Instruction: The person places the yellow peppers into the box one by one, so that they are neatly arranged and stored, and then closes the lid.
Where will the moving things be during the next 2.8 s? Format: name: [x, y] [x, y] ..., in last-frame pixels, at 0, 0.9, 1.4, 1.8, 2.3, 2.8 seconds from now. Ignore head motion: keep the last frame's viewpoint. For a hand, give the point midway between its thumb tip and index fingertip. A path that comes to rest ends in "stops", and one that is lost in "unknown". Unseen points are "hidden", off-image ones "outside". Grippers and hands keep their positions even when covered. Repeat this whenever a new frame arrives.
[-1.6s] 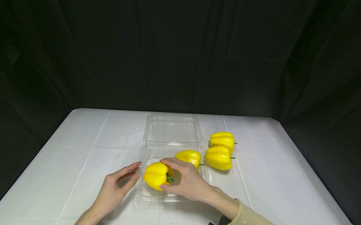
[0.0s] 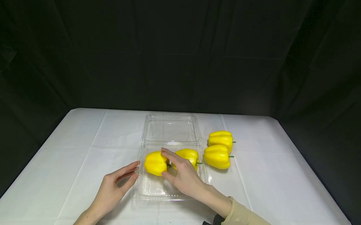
right hand: [169, 161] [171, 160] [174, 159] [179, 159] [194, 156] unknown

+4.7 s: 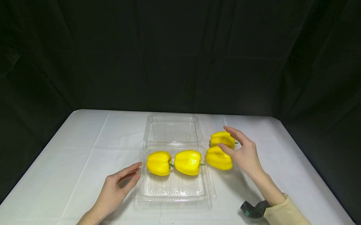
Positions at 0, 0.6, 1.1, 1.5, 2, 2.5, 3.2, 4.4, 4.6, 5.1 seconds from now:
right hand: [227, 136] [231, 134] [231, 135] [231, 134] [232, 134] [233, 134] [233, 135] [235, 135] [236, 134] [238, 131]

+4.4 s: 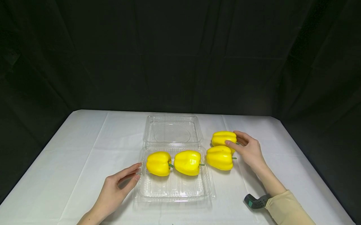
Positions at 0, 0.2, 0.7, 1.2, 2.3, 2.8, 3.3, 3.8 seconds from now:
yellow bell pepper: [224, 140] [225, 139] [227, 137] [226, 137] [226, 133] [222, 134] [218, 137] hidden
right hand: [235, 135] [236, 134] [238, 131] [238, 131] [238, 128] [234, 129] [230, 131] unknown

